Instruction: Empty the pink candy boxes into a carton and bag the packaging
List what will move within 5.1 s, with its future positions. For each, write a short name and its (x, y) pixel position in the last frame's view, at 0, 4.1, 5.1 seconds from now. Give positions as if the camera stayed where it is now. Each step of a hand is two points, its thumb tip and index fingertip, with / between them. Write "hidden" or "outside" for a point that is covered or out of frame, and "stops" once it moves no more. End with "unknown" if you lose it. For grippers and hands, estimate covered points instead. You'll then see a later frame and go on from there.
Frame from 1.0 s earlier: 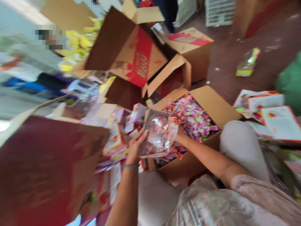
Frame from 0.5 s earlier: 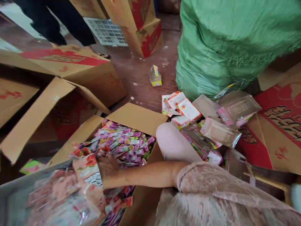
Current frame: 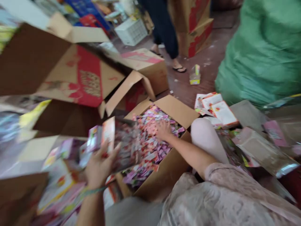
pink candy box with clear plastic tray: hidden (124, 156) (87, 207)
bunch of pink wrapped candies: hidden (124, 151) (140, 136)
left hand: (118, 145)/(110, 141) (104, 166)/(107, 155) outside/(72, 220)
right hand: (156, 135)/(156, 122) (128, 153)/(131, 149) (135, 162)/(132, 140)

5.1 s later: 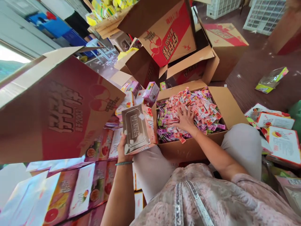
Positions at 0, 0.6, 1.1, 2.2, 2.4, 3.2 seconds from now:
pink candy box with clear plastic tray: (139, 129) (129, 127) (129, 123) (145, 108) (147, 106) (134, 104)
bunch of pink wrapped candies: (184, 108) (182, 109) (179, 109) (182, 113) stops
left hand: (126, 131)/(130, 129) (115, 134)/(124, 130) (121, 126)/(126, 122) unknown
right hand: (171, 124)/(177, 108) (179, 135)/(174, 124) (176, 130)/(174, 117) (168, 103)/(168, 98) (174, 103)/(176, 96) (182, 97)/(182, 89)

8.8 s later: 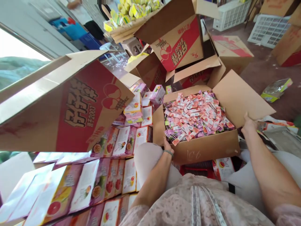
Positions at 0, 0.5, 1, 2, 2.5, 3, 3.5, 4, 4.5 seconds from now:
brown cardboard carton of candies: hidden (191, 125) (197, 128) (193, 124) (198, 128) (192, 123) (193, 115) stops

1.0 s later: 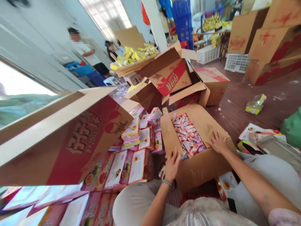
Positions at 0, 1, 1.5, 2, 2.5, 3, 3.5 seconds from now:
brown cardboard carton of candies: (194, 144) (190, 141) (195, 144) (188, 139) (189, 132) stops
left hand: (178, 156)/(176, 149) (203, 149)/(203, 138) (205, 148)/(204, 137) (189, 123)/(186, 119) (191, 149)/(189, 136) (191, 146)/(186, 136) (189, 149)/(184, 137)

